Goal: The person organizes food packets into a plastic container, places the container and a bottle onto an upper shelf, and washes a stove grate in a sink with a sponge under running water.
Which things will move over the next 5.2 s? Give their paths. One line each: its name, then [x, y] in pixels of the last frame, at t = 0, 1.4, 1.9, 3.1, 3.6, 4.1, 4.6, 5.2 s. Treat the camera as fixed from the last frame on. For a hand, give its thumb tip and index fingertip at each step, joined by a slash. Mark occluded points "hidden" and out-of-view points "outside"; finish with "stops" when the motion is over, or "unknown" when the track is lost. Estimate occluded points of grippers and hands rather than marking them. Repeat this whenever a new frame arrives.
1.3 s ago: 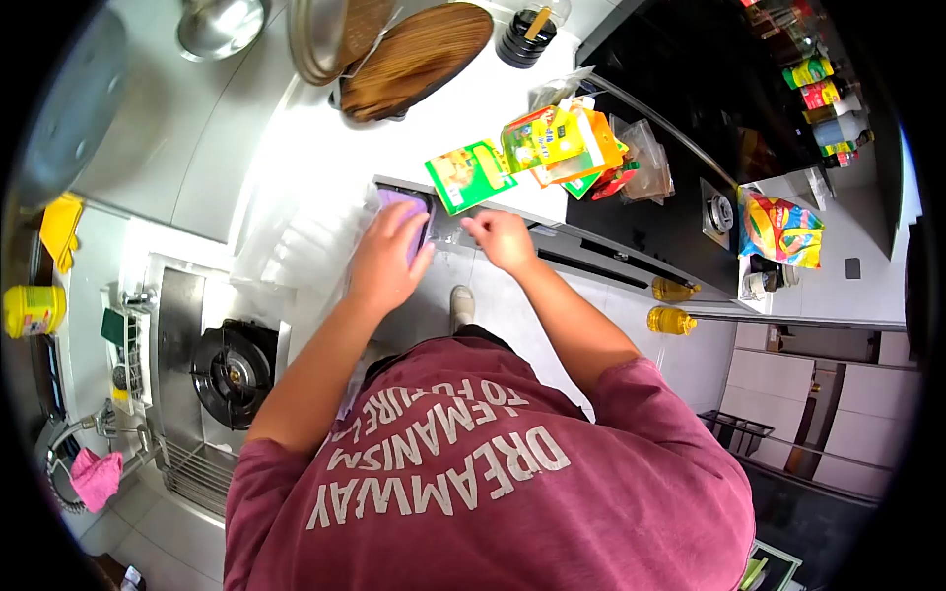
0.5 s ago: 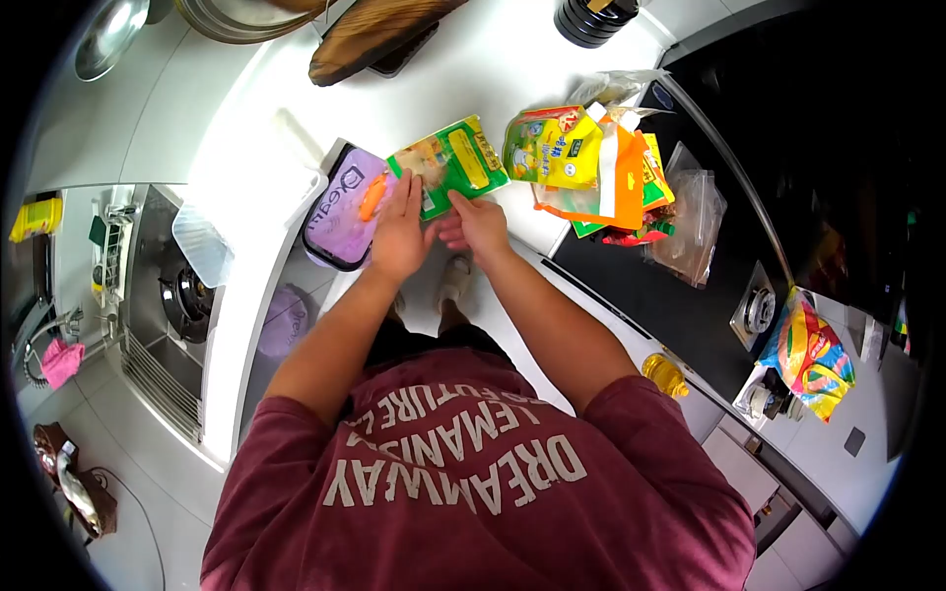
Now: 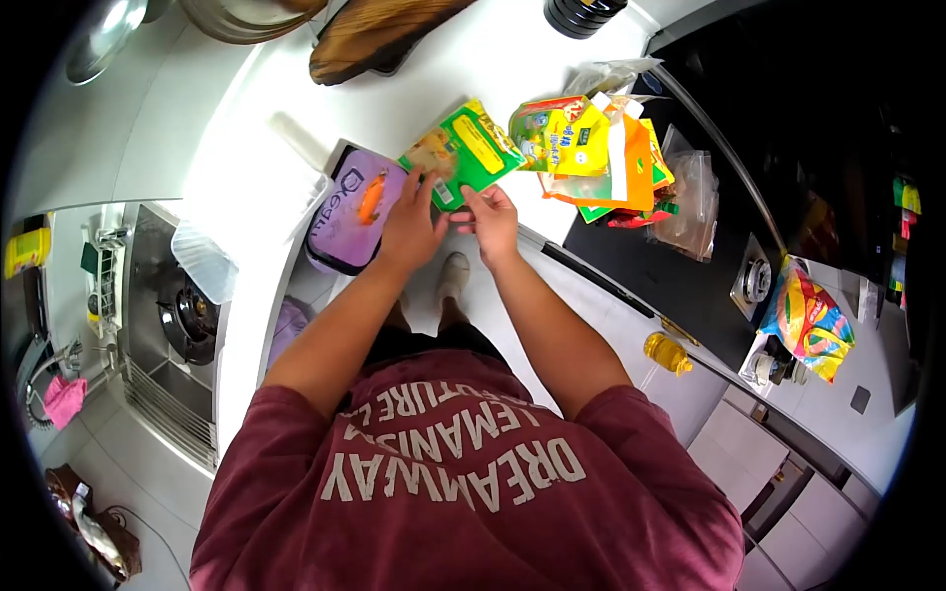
green seasoning packet: [461, 154] [268, 149] [287, 160] stops
yellow spouted pouch: [560, 136] [560, 136] [560, 136] [488, 156] [244, 177] [285, 147] [259, 170] [259, 170]
left hand: [442, 216]/[431, 172] [249, 207]/[241, 180] [452, 182]/[466, 144] [473, 223]/[415, 151] [251, 237]/[229, 203] [269, 226]/[250, 187] [238, 228]/[220, 196] [555, 230]/[581, 182]
right hand: [466, 188]/[468, 190] [292, 169]/[304, 142] [547, 192]/[545, 194] [514, 192]/[510, 173] [236, 198]/[242, 181] [294, 174]/[304, 182] [301, 220]/[305, 200] [620, 226]/[653, 214]

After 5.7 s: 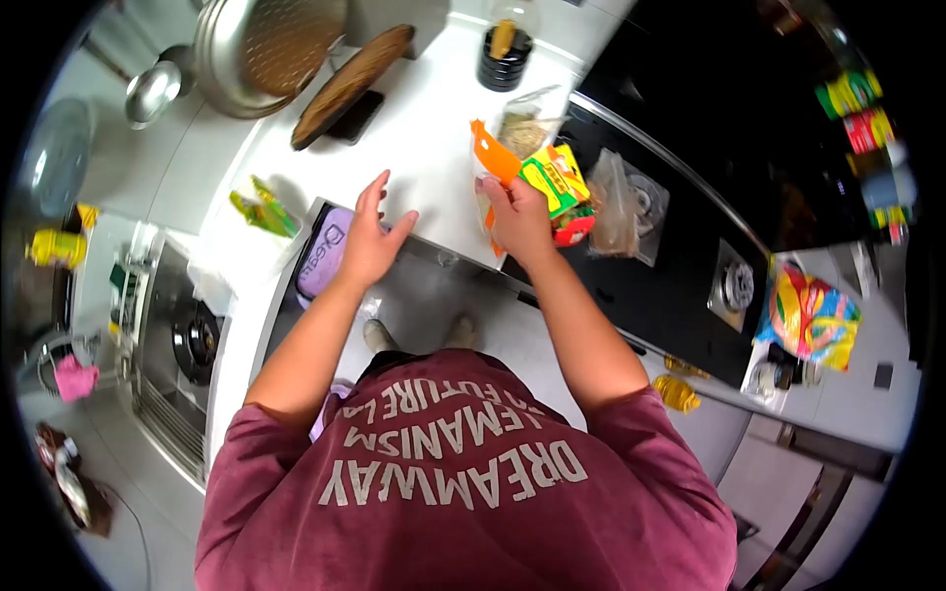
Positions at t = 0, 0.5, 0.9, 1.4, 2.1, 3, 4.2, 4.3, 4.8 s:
orange and white clear pouch: [494, 180] [305, 214] [264, 206] [282, 188] [276, 191] [216, 272] stops
green seasoning packet: [548, 183] [548, 183] [548, 183] [548, 183] [548, 183] [548, 183] [491, 217] [481, 215] [295, 194]
left hand: [412, 216]/[388, 172] [269, 257]/[276, 252] [188, 246]/[189, 240] [242, 258]/[239, 242] [230, 254]/[225, 236] [165, 288]/[158, 274] [456, 224]/[446, 201] [450, 226]/[443, 209] [268, 272]/[268, 262]
right hand: [485, 183]/[483, 189] [306, 213]/[303, 209] [248, 245]/[252, 247] [259, 220]/[264, 230] [257, 237]/[262, 243] [218, 311]/[220, 293] [496, 234]/[495, 236] [493, 236]/[494, 237] [324, 223]/[330, 222]

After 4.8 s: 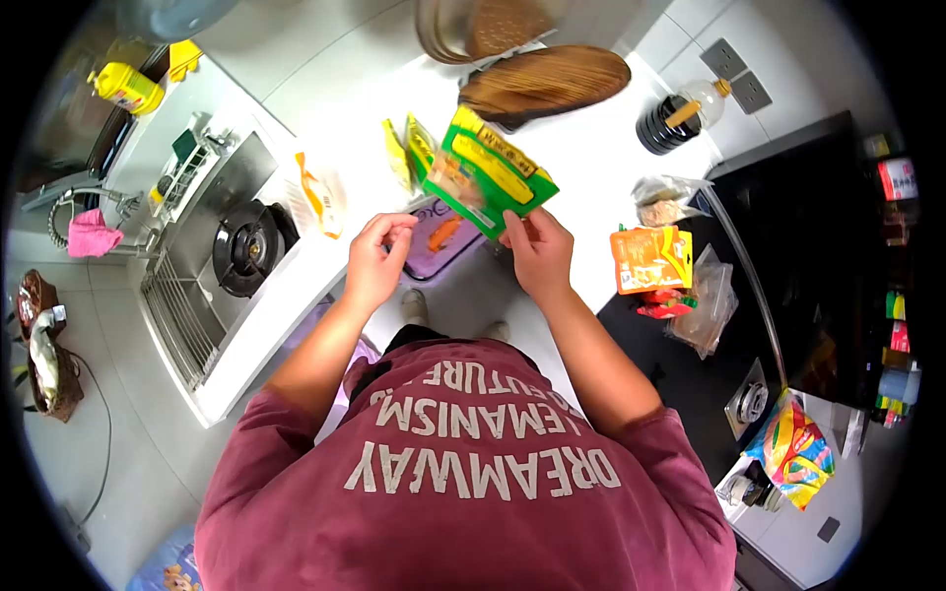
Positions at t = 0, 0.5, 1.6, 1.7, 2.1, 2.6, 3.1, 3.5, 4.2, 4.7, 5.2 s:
green seasoning packet: [488, 173] [397, 131] [407, 153] stops
orange and yellow packet: [652, 259] [652, 259] [652, 259] [652, 259] [652, 259] [652, 259] [641, 255] [567, 226] [373, 141] [376, 164] [385, 174]
left hand: [407, 232]/[410, 221] [401, 215]/[406, 197] [393, 221]/[397, 205] [393, 222]/[396, 205] [414, 222]/[421, 210] [609, 266]/[615, 248] [613, 252]/[612, 227] [533, 236]/[530, 214] [377, 218]/[375, 195] [374, 213]/[374, 194] [560, 268]/[572, 251]
right hand: [505, 218]/[509, 219] [414, 174]/[413, 161] [428, 183]/[435, 190] [428, 188]/[435, 196] [440, 200]/[458, 216] [629, 311]/[641, 306] [630, 287]/[631, 286] [581, 269]/[584, 260] [380, 184]/[392, 191] [395, 201]/[403, 187] [614, 286]/[612, 296]

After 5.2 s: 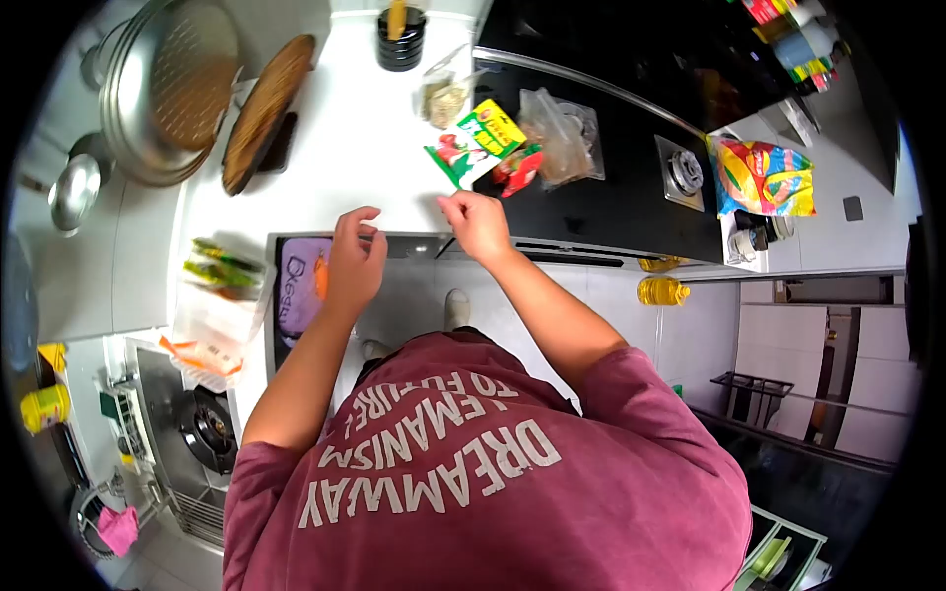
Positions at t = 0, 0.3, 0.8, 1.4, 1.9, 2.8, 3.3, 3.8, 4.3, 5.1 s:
green, white and yellow packet: [476, 143] [470, 146] [453, 141] [284, 224] [212, 218] [217, 260] [216, 249] stops
clear bag of pale seeds: [446, 103] [446, 103] [446, 103] [446, 103] [446, 103] [446, 103] [446, 103] [446, 110] [348, 247] [209, 286]
left hand: [380, 236]/[376, 215] [473, 185]/[463, 150] [460, 167]/[454, 135] [312, 270]/[284, 246] [193, 312]/[189, 301] [208, 277]/[190, 247] [413, 166]/[411, 137] [444, 98]/[440, 95] [301, 239]/[296, 238] [248, 345]/[220, 334]
right hand: [441, 203]/[450, 212] [536, 187]/[541, 178] [553, 169]/[551, 161] [294, 264]/[303, 256] [214, 239]/[247, 244] [233, 267]/[235, 261] [448, 155]/[448, 143] [525, 125]/[523, 116] [364, 246]/[356, 232] [211, 302]/[224, 307]

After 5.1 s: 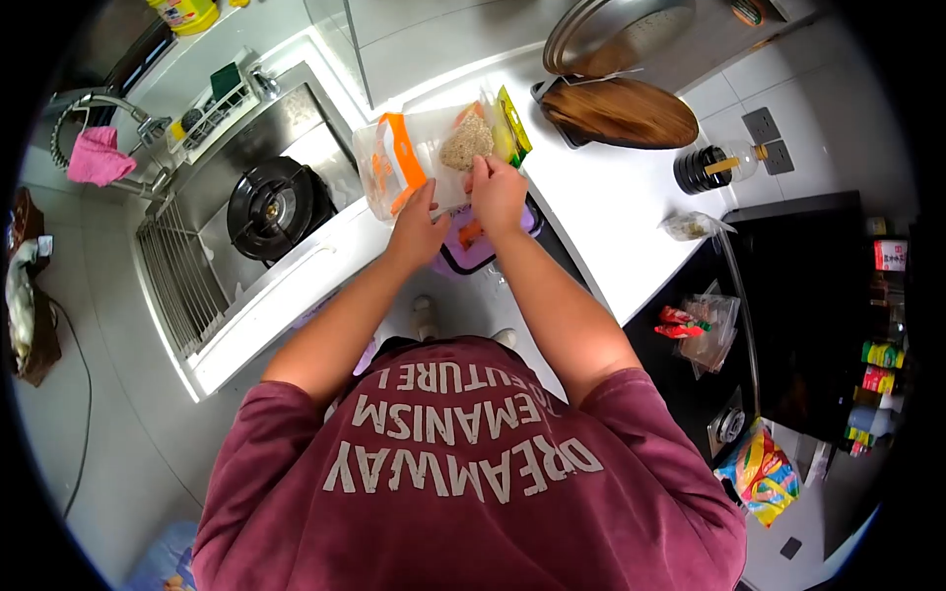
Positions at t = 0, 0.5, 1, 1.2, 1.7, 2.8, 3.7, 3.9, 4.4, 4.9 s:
clear bag of pale seeds: [467, 142] [466, 145] [474, 148] [462, 152] [437, 155] [479, 148] [460, 152] [468, 159] stops
left hand: [445, 215]/[431, 178] [454, 210]/[440, 169] [464, 202]/[452, 156] [464, 199]/[461, 175] [455, 202]/[453, 190] [443, 209]/[446, 165] [444, 202]/[442, 162] [453, 210]/[456, 174] [641, 253]/[660, 231] [716, 236]/[711, 203]
right hand: [476, 158]/[476, 173] [477, 161]/[478, 174] [480, 174]/[482, 182] [472, 176]/[475, 181] [452, 178]/[458, 174] [472, 159]/[483, 151] [466, 180]/[473, 171] [465, 205]/[464, 197] [664, 250]/[657, 259] [739, 279]/[744, 267]

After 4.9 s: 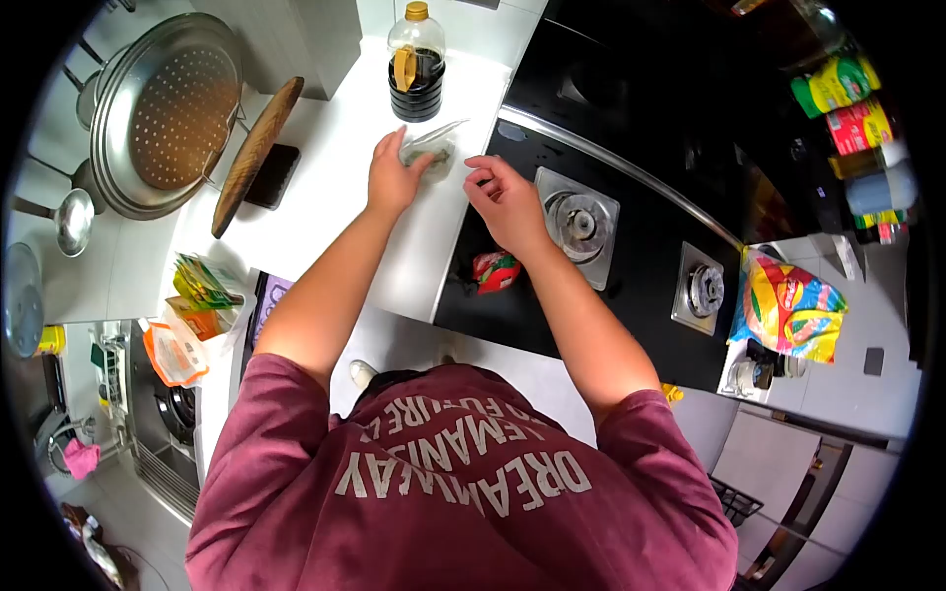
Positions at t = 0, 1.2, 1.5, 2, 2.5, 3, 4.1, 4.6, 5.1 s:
clear bag of bay leaves: [429, 154] [178, 335] [175, 316] [175, 347] [189, 317] [192, 317] [171, 340] [160, 357] [181, 375]
left hand: [430, 155]/[397, 129] [207, 391]/[199, 376] [218, 376]/[199, 355] [227, 376]/[213, 353] [216, 370]/[187, 350] [220, 365]/[187, 340] [208, 364]/[189, 344] [204, 372]/[177, 353] [424, 326]/[415, 283]
right hand: [468, 189]/[468, 166] [180, 358]/[188, 348] [178, 332]/[184, 322] [184, 368]/[186, 348] [197, 330]/[209, 333] [203, 330]/[216, 331] [203, 348]/[209, 346] [235, 354]/[237, 347] [464, 315]/[466, 304]

